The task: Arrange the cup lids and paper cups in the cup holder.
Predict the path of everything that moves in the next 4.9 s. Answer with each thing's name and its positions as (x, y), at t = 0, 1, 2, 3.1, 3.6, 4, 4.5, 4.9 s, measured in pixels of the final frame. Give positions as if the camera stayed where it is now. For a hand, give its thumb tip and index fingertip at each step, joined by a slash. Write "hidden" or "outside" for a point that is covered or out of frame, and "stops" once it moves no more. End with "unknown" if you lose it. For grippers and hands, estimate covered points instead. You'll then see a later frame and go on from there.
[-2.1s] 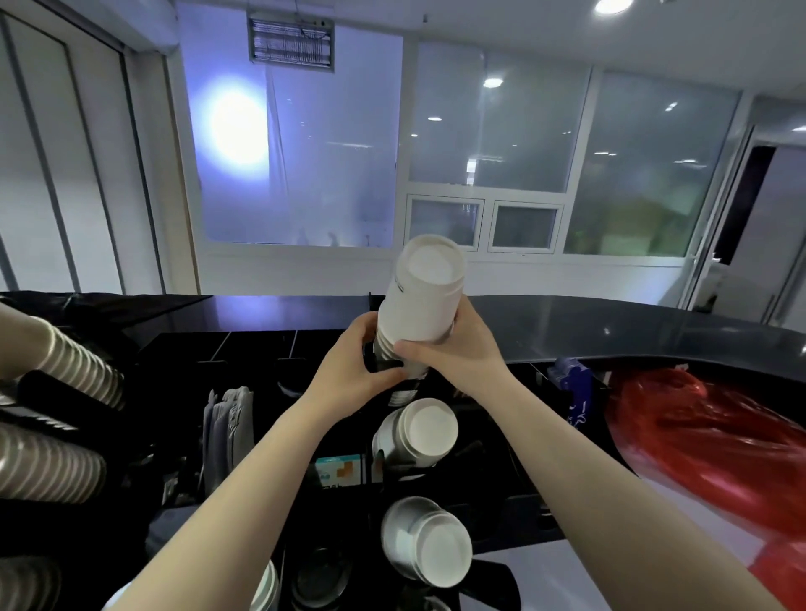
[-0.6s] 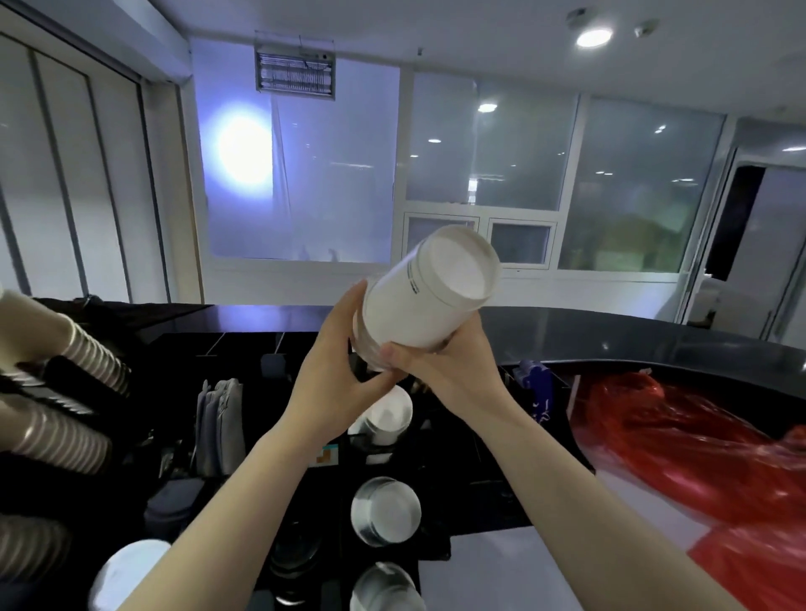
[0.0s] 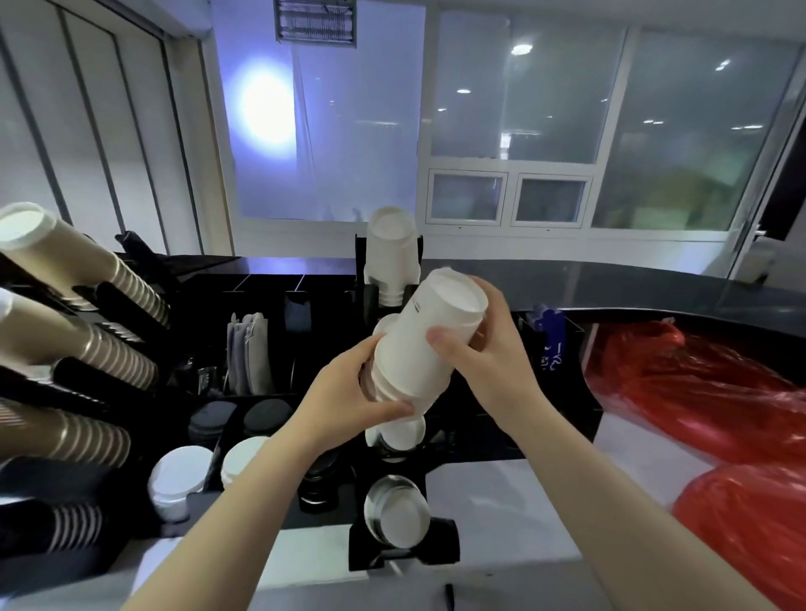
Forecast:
short stack of white paper cups: (426, 343) (400, 411) (394, 416) stops
tall stack of white paper cups: (392, 252) (392, 252) (392, 252) (398, 232) (406, 228) (401, 229) (413, 235) (415, 234)
left hand: (416, 412)/(408, 338) (351, 414)/(358, 381) (333, 334)/(327, 292) (357, 276)/(356, 256) (376, 278)/(383, 254) (375, 282)/(384, 272) (374, 279)/(387, 257) (372, 278)/(386, 263)
right hand: (429, 335)/(453, 278) (392, 436)/(403, 372) (401, 316)/(411, 282) (382, 245)/(409, 221) (379, 240)/(414, 211) (376, 243)/(410, 215) (383, 269)/(402, 253) (382, 266)/(403, 248)

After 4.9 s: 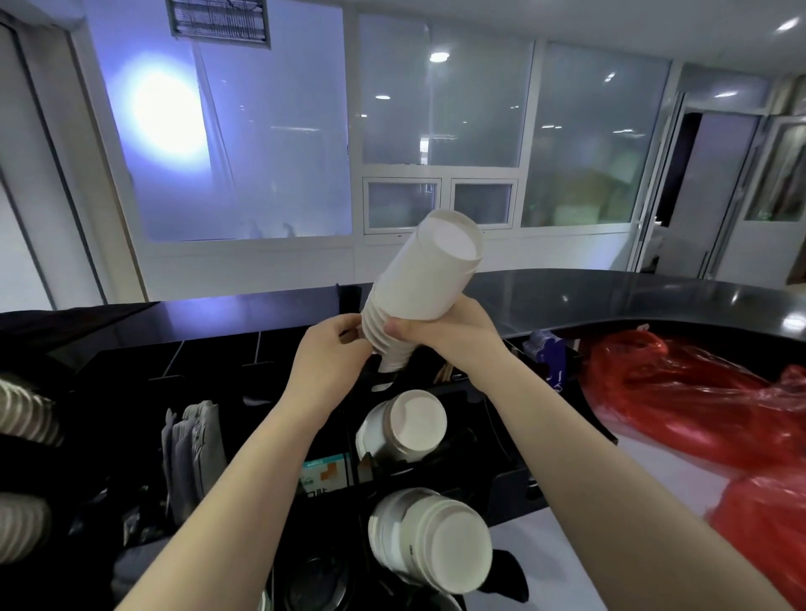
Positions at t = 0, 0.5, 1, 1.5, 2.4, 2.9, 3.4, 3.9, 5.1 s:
tall stack of white paper cups: (421, 282) (410, 284) (410, 254) (431, 241) (494, 478) (524, 609) outside outside outside
left hand: (370, 344)/(386, 322) (354, 369)/(383, 334) (366, 341)/(380, 297) (416, 326)/(384, 266) outside/(424, 521) outside outside outside outside/(386, 583)
right hand: (385, 328)/(407, 301) (370, 336)/(394, 299) (377, 296)/(410, 269) (393, 292)/(416, 248) (627, 534)/(592, 368) outside/(667, 584) outside outside/(546, 599) outside/(464, 555)

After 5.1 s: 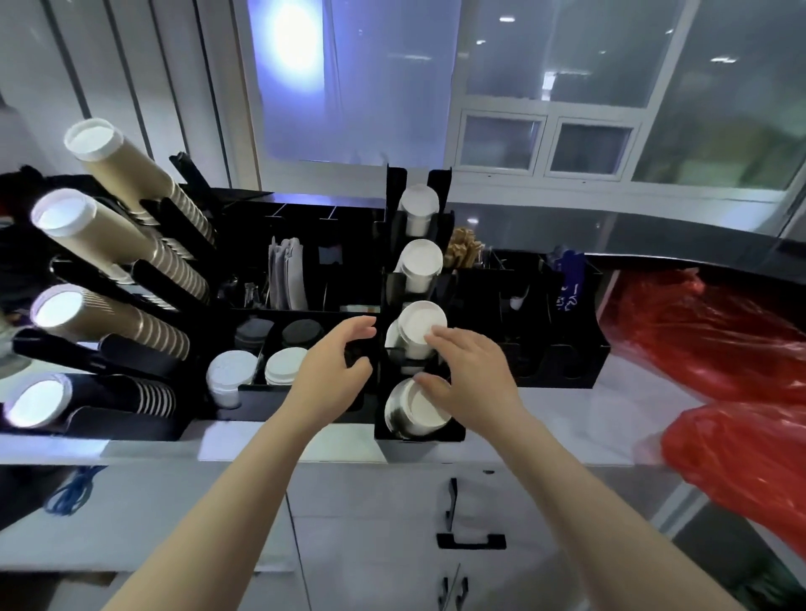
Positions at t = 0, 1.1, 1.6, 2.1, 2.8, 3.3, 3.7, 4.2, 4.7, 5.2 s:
tall stack of white paper cups: (417, 407) (424, 406) (424, 406) (424, 406) (430, 391) (421, 385) (417, 392) (410, 406) stops
white paper cup: hidden hidden hidden hidden (440, 387) (426, 384) (456, 365) (511, 370) (488, 371) (443, 237)
left hand: (360, 360)/(374, 317) (364, 232)/(374, 196) (368, 235)/(379, 200) (361, 335)/(382, 309) (415, 432)/(399, 369) (414, 430)/(398, 376) (414, 422)/(417, 355) (424, 435)/(420, 378) (409, 416)/(400, 349) (389, 298)/(374, 228)
right hand: (418, 368)/(427, 329) (407, 206)/(414, 196) (420, 219)/(418, 199) (449, 340)/(454, 332) (419, 414)/(446, 358) (407, 415)/(424, 357) (442, 385)/(475, 326) (495, 381)/(545, 327) (475, 381)/(527, 330) (437, 244)/(486, 195)

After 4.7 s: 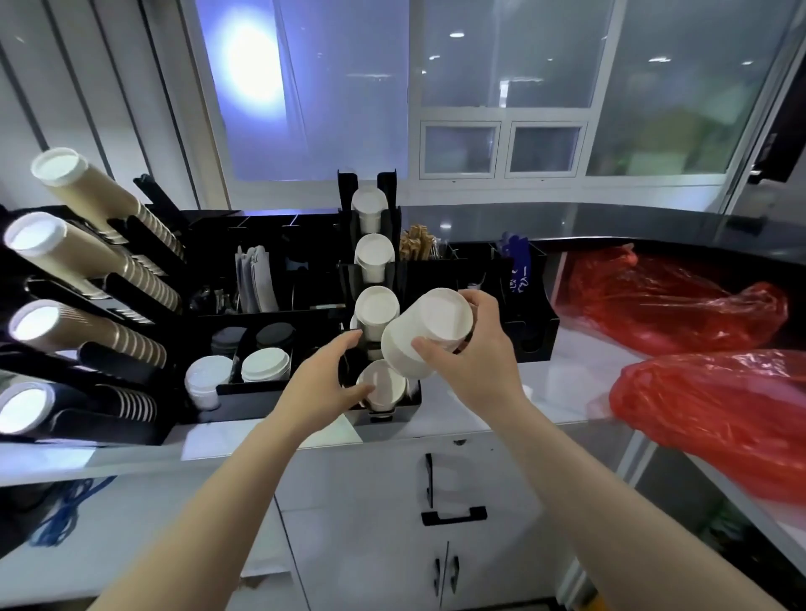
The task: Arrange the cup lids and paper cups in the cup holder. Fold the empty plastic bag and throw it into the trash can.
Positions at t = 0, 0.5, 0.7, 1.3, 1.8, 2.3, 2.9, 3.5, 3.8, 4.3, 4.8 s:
white paper cup: (426, 331) (378, 222) (372, 183) (363, 169) (367, 201) (363, 201) (366, 199) (373, 200) (373, 200) (373, 200) hidden
left hand: (370, 386)/(358, 330) (341, 282)/(322, 223) (327, 243)/(306, 188) (318, 235)/(305, 189) (317, 244)/(306, 204) (321, 241)/(308, 200) (323, 239)/(309, 197) (358, 285)/(343, 237) (386, 328)/(371, 272) (506, 392)/(500, 328) (738, 418)/(728, 362)
right hand: (414, 340)/(455, 293) (372, 228)/(409, 184) (365, 190)/(402, 142) (357, 172)/(374, 127) (369, 216)/(371, 175) (369, 215)/(368, 198) (365, 221)/(364, 190) (385, 274)/(392, 232) (415, 319)/(421, 273) (567, 404)/(568, 360) outside

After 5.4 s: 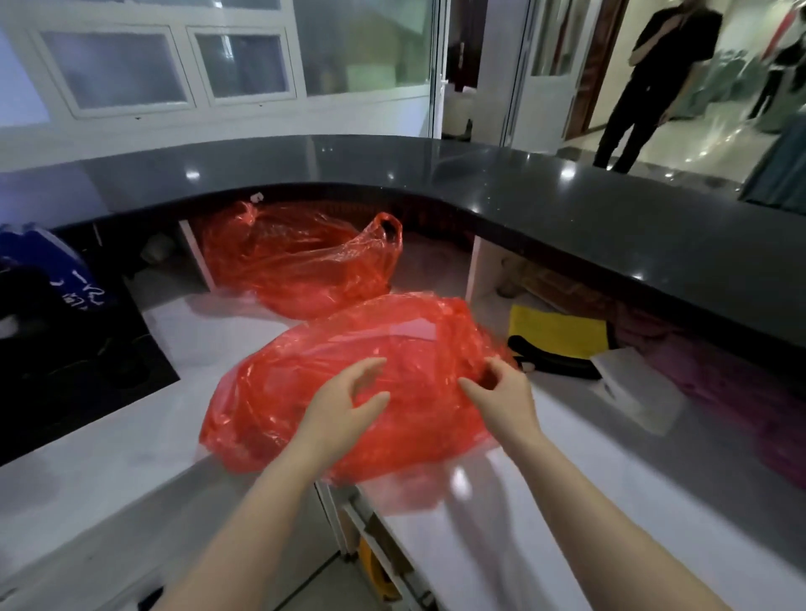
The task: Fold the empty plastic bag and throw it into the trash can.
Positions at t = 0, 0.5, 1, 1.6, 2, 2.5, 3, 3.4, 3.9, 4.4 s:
empty red plastic bag: (359, 384) (336, 409) (315, 425) (397, 380) (509, 358) (511, 391) (502, 407) (514, 450) (551, 517) (529, 504)
left hand: (385, 396)/(387, 359) (387, 374)/(395, 373) (329, 386)/(339, 381) (342, 349)/(351, 345) (397, 337)/(407, 331) (391, 360)/(405, 363) (394, 397)/(406, 398) (336, 399)/(338, 401) (339, 423)/(357, 424) (329, 404)/(342, 404)
right hand: (461, 382)/(468, 373) (509, 420)/(499, 400) (453, 418)/(447, 435) (510, 396)/(506, 374) (647, 417)/(653, 402) (682, 464)/(686, 448) (609, 492)/(631, 483) outside outside outside

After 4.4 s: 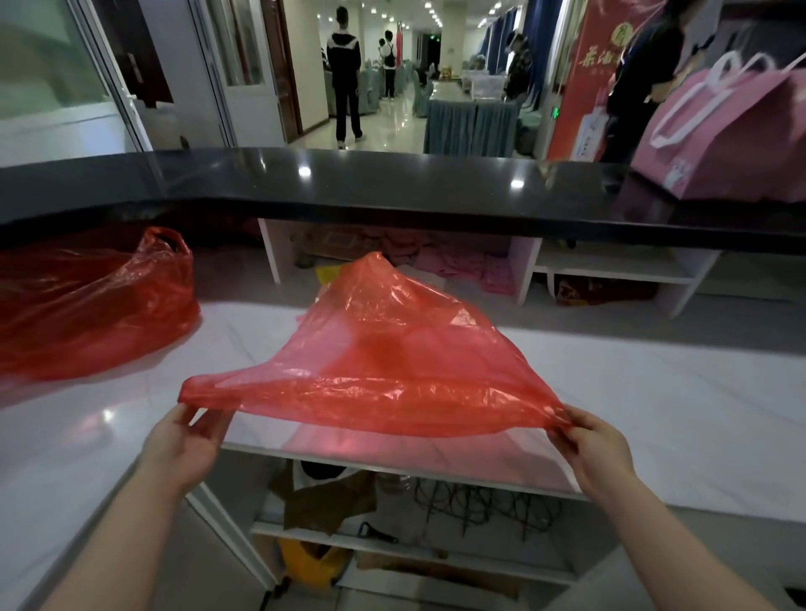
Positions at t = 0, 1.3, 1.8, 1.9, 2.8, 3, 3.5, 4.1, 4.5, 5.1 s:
empty red plastic bag: (388, 359) (287, 350) (274, 337) (271, 338) (322, 333) (356, 323) (388, 336) (403, 357) (402, 351) (393, 337)
left hand: (201, 396)/(215, 386) (252, 457)/(234, 436) (170, 489)/(155, 490) (177, 488)/(163, 487) (295, 377)/(272, 360) (318, 341)/(288, 335) (300, 359)/(274, 344) (344, 400)/(338, 384) (342, 383)/(341, 380) (256, 394)/(269, 378)
right hand: (565, 437)/(553, 409) (387, 386)/(375, 375) (359, 313)/(356, 298) (358, 309)/(351, 303) (437, 306)/(426, 290) (463, 306)/(456, 280) (485, 324)/(490, 284) (473, 441)/(520, 380) (499, 407)/(497, 386) (547, 376)/(547, 364)

